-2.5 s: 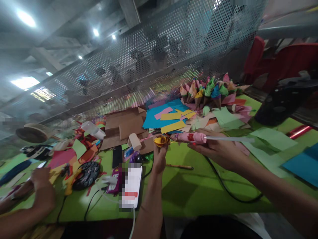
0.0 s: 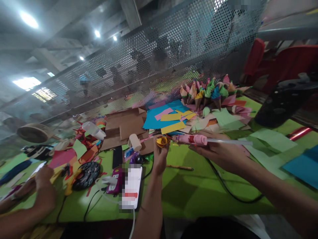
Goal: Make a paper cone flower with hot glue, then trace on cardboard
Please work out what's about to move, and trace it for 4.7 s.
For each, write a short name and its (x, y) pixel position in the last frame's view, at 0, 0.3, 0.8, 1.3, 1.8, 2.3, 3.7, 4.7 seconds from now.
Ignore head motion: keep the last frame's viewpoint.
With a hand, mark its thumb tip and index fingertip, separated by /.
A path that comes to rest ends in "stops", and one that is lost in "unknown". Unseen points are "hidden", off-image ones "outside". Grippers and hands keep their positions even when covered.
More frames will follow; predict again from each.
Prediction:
yellow and brown paper cone flower: (162, 141) (164, 141) (165, 140) (164, 140) (161, 141) (166, 145) (170, 150) (171, 151)
pink hot glue gun: (192, 140) (190, 139) (192, 139) (227, 129) (256, 145) (250, 144) stops
left hand: (168, 142)/(165, 140) (169, 142)/(166, 140) (172, 142)/(167, 140) (169, 143)/(164, 139) (166, 142)/(165, 139) (171, 145)/(167, 140) (177, 150)/(171, 142) (178, 151)/(173, 143)
right hand: (191, 144)/(190, 144) (190, 143)/(190, 144) (190, 143)/(192, 145) (225, 131)/(233, 144) (254, 137)/(258, 139) (176, 147)/(173, 148) (177, 144)/(178, 147) (179, 142)/(179, 147)

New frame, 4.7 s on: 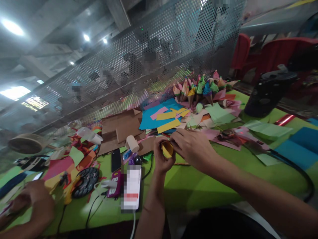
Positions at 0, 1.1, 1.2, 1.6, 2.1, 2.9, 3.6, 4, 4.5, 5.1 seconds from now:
yellow and brown paper cone flower: (167, 149) (167, 149) (167, 149) (167, 148) (162, 143) (161, 143) (161, 143) (161, 142) (163, 140) (169, 140)
left hand: (174, 148)/(168, 141) (172, 148)/(168, 142) (173, 148)/(168, 142) (172, 148)/(169, 141) (168, 142)/(164, 140) (167, 143)/(164, 140) unknown
right hand: (174, 139)/(174, 144) (172, 140)/(174, 143) (172, 140)/(175, 143) (172, 139)/(174, 142) (173, 139)/(172, 141) (174, 142)/(166, 140) (175, 144)/(164, 139) (174, 140)/(167, 137) (175, 141)/(172, 144) (178, 143)/(177, 145)

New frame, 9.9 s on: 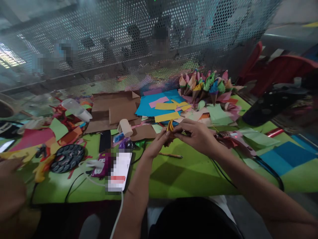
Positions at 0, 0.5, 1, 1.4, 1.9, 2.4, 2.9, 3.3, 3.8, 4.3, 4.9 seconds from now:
pink hot glue gun: (234, 137) (234, 137) (234, 137) (234, 137) (234, 137) (234, 137) (234, 137) (234, 137) (234, 137) (234, 137) (239, 128)
left hand: (170, 131)/(173, 132) (171, 131)/(172, 132) (175, 135)/(173, 132) (172, 135)/(172, 132) (172, 133)/(172, 131) (172, 132)/(172, 131) (173, 132)/(176, 130) (175, 132)/(177, 129) (170, 130)/(172, 127) (169, 130)/(171, 125) (169, 131)/(170, 124)
right hand: (175, 133)/(172, 135) (176, 134)/(173, 136) (176, 134)/(174, 136) (177, 133)/(175, 135) (175, 134)/(173, 136) (176, 133)/(174, 134) (178, 132)/(177, 131) (179, 131)/(179, 130) (206, 131)/(208, 130) (238, 147)/(244, 145) (238, 143)/(239, 136)

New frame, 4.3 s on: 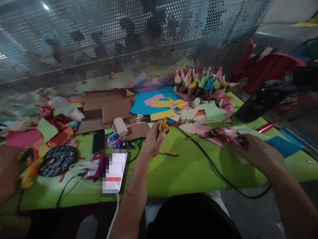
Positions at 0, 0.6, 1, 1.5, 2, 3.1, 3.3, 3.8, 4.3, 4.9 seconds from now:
pink hot glue gun: (227, 134) (233, 125) (216, 125) (257, 123) (208, 131) (196, 129) (196, 129) (195, 131) stops
right hand: (231, 143)/(238, 141) (232, 140)/(233, 133) (216, 139)/(213, 127) (243, 134)/(244, 132) (202, 142)/(204, 143) (190, 139)/(206, 145) (190, 138)/(208, 144) (190, 141)/(202, 148) (189, 142)/(202, 148) (192, 140)/(205, 148)

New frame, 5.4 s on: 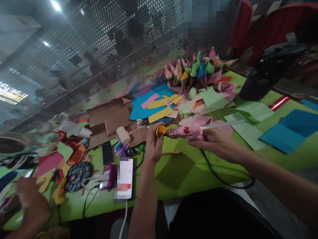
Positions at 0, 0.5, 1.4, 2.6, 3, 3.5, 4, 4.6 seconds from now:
pink hot glue gun: (188, 131) (203, 120) (218, 125) stops
right hand: (184, 143)/(202, 146) (199, 130)/(213, 136) (169, 137)/(167, 138) (165, 131)/(163, 133) (166, 131)/(163, 134) (167, 132)/(164, 134) stops

